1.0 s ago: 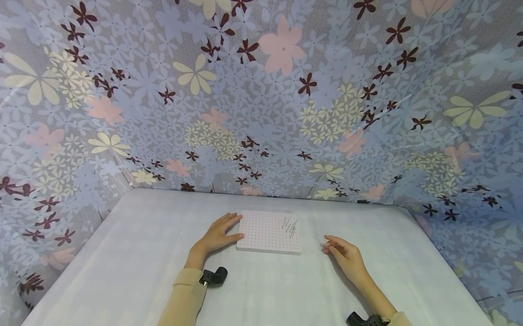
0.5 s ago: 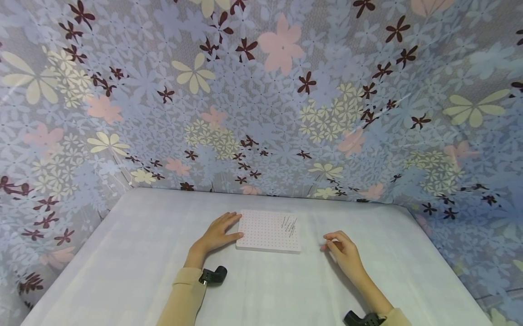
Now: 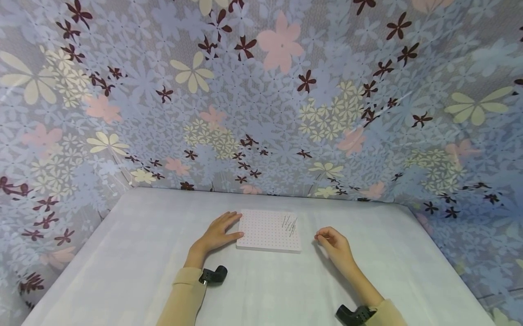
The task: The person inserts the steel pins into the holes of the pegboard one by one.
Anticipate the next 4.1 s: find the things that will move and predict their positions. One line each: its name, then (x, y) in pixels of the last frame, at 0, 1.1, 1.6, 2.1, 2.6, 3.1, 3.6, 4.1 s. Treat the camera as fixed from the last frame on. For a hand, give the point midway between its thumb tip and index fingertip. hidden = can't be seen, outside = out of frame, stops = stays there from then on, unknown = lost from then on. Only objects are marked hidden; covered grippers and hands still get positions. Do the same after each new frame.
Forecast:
thin steel pin: (315, 239) (298, 234) (295, 233) (294, 232) (293, 232) (293, 232) (293, 232) (301, 232)
right hand: (322, 234) (307, 229) (303, 229) (302, 230) (301, 229) (302, 230) (302, 230) (308, 227)

